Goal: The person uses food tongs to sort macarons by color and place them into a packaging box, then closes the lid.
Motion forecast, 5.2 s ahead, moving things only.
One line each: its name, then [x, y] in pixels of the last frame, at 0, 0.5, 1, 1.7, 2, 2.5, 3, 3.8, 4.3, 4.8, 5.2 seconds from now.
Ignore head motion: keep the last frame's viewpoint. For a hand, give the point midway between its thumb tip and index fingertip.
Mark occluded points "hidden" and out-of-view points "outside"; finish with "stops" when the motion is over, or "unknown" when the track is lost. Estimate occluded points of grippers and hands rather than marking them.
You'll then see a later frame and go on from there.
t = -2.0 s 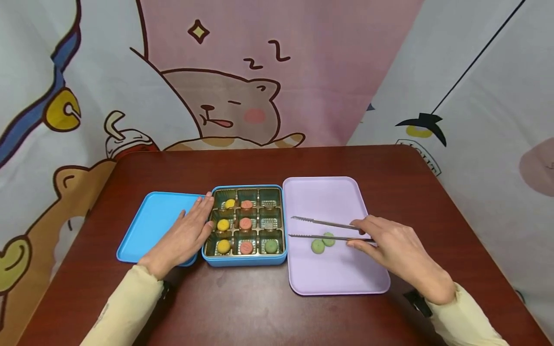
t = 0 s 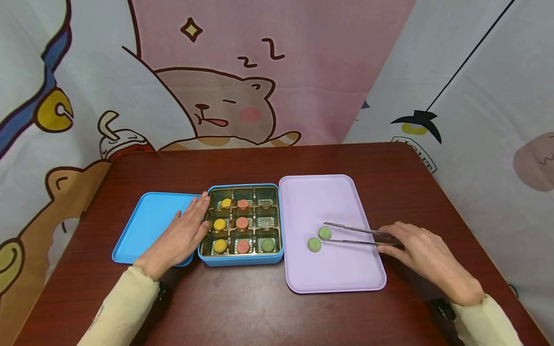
metal food tongs: [374, 237] [374, 238] [374, 239] [373, 237] [370, 235] [365, 231] [356, 227] [342, 221] [334, 219] [327, 217] [323, 217]
green macaron: [325, 233] [324, 232] [324, 232] [324, 230] [321, 227] [315, 224] [305, 221] [291, 218] [282, 217] [275, 216] [272, 217]
right hand: [387, 243] [385, 244] [384, 244] [384, 243] [382, 240] [377, 238] [368, 234] [353, 227] [344, 224] [336, 222] [332, 222]

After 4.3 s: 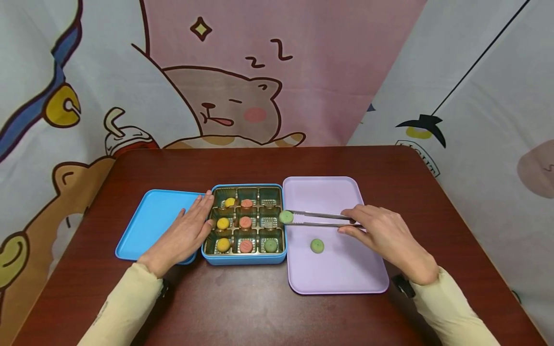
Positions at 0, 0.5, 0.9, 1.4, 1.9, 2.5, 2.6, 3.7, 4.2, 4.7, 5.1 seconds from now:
metal food tongs: [338, 221] [331, 219] [327, 219] [322, 219] [320, 218] [333, 219] [337, 220] [367, 243] [367, 248] stops
green macaron: [286, 217] [279, 216] [275, 217] [273, 217] [270, 218] [271, 223] stops
right hand: [348, 226] [340, 224] [336, 223] [332, 222] [330, 221] [345, 224] [348, 225] [380, 249] stops

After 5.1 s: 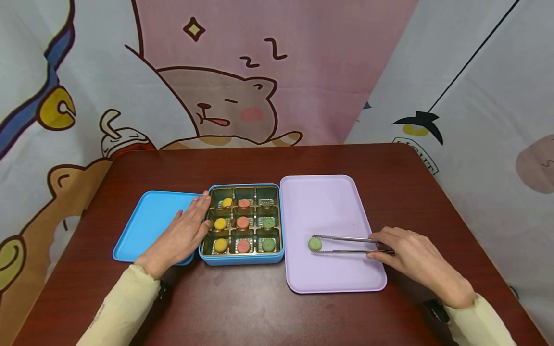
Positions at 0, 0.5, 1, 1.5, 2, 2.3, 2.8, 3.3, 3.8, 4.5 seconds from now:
metal food tongs: [364, 246] [364, 246] [364, 246] [365, 245] [361, 239] [358, 235] [351, 227] [343, 220] [334, 208] [321, 201]
green macaron: [315, 244] [315, 244] [315, 244] [315, 242] [312, 235] [308, 230] [302, 222] [294, 214] [284, 202] [274, 195]
right hand: [377, 251] [376, 251] [376, 252] [376, 251] [373, 245] [369, 241] [363, 233] [353, 224] [344, 213] [332, 205]

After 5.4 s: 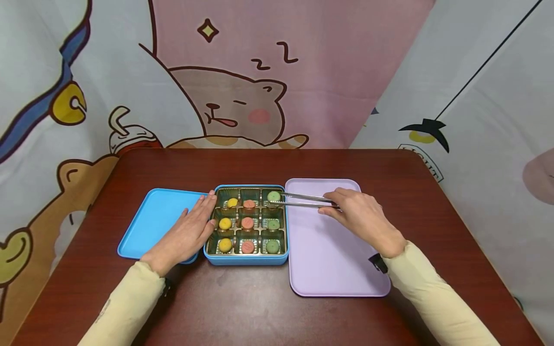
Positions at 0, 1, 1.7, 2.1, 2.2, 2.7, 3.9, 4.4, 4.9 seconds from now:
metal food tongs: [319, 203] [322, 201] [359, 206] [382, 211] [386, 214] [403, 227] [422, 236] stops
right hand: [328, 207] [332, 207] [373, 215] [394, 220] [398, 222] [412, 233] [433, 242] [432, 241] [424, 228]

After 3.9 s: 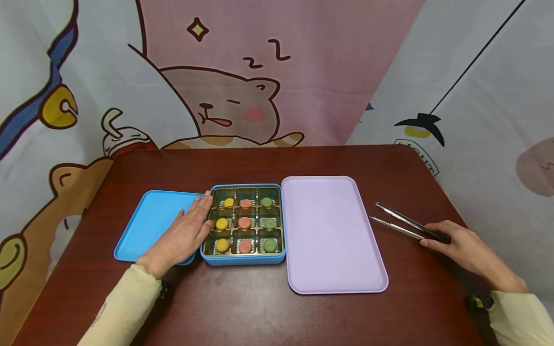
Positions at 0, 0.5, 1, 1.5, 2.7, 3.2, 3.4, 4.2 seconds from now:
right hand: [429, 237] [429, 236] [420, 223] [382, 222] [290, 246] [285, 248] [285, 249] unknown

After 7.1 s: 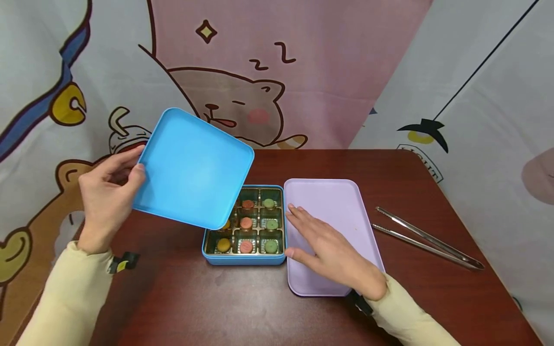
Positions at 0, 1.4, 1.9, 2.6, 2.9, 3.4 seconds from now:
blue square box lid: [192, 169] [248, 164] [257, 155] [260, 158] [253, 162] [254, 177]
left hand: [146, 157] [206, 154] [211, 158] [206, 162] [200, 161] [203, 176]
right hand: [292, 234] [305, 175] [316, 163] [320, 161] [313, 168] [311, 175]

